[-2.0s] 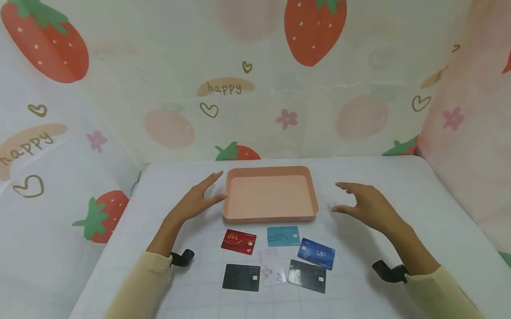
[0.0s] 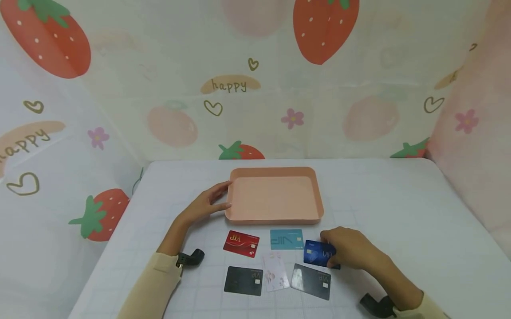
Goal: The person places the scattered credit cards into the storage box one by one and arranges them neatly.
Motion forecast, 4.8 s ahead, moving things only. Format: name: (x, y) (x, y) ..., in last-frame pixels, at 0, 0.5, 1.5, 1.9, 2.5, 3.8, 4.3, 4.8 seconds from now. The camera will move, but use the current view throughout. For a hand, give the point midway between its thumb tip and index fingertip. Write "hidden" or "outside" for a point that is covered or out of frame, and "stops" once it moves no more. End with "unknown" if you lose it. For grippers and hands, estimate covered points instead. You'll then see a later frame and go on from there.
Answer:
dark blue VIP card: (322, 254) (322, 249) (311, 230) (308, 229) (298, 213) (275, 185) (270, 183) (264, 181)
right hand: (317, 251) (320, 240) (311, 223) (309, 220) (300, 205) (277, 178) (271, 176) (265, 174)

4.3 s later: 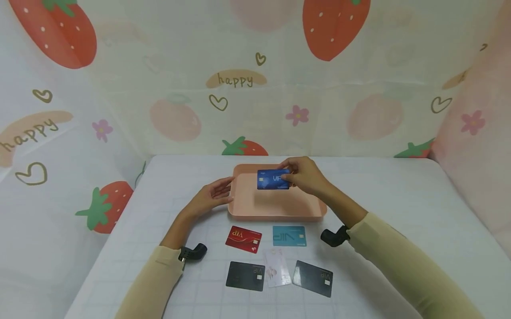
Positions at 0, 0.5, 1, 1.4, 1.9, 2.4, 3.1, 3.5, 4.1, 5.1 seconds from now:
dark blue VIP card: (274, 179) (268, 178) (262, 177) (258, 178) (256, 180) (253, 181) (251, 182) stops
right hand: (275, 172) (268, 171) (263, 171) (260, 172) (258, 173) (255, 175) (254, 176) (254, 175) (257, 174) (257, 181)

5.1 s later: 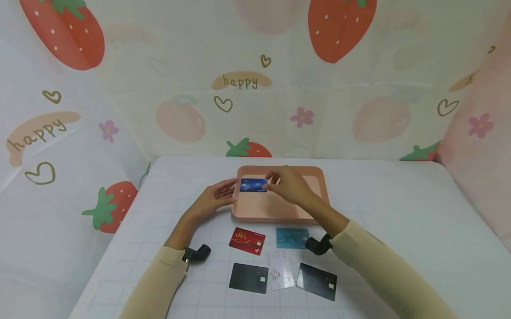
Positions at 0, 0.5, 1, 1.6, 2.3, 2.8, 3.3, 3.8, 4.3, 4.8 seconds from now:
right hand: (261, 182) (269, 192) (284, 207) (301, 233) (305, 262) (309, 275) (312, 280) stops

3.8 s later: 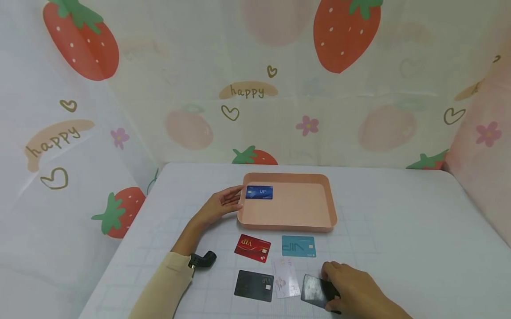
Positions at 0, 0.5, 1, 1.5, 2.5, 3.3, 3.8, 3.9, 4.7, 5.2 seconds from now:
black VIP card: (321, 293) (321, 293) (321, 292) (322, 293) (322, 293) (323, 284) (322, 274) (322, 273) (318, 246) (314, 226)
right hand: (317, 287) (317, 287) (317, 287) (317, 288) (317, 285) (317, 274) (315, 263) (315, 262) (312, 236) (311, 217)

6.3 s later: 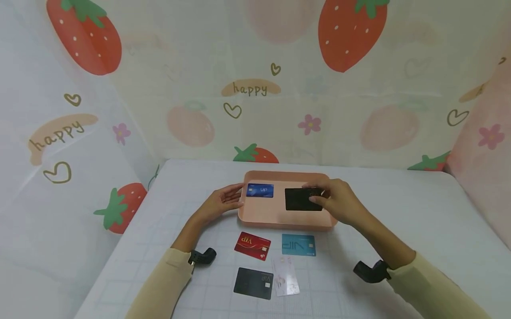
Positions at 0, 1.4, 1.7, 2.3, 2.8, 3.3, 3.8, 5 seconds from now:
black VIP card: (303, 199) (299, 190) (297, 190) (295, 188) (293, 188) (292, 189) (290, 190) (288, 190)
right hand: (301, 191) (295, 183) (293, 182) (292, 181) (290, 181) stops

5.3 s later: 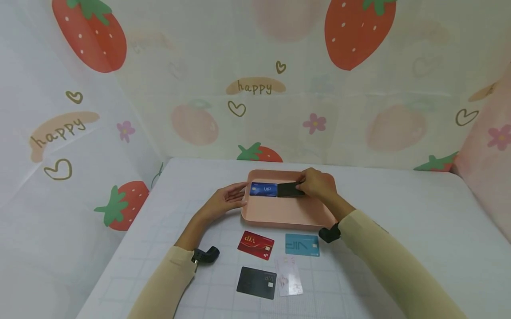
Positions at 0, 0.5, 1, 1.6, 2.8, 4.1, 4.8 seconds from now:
right hand: (290, 182) (290, 183) (292, 183) (293, 182) (287, 189) (297, 226) (300, 239)

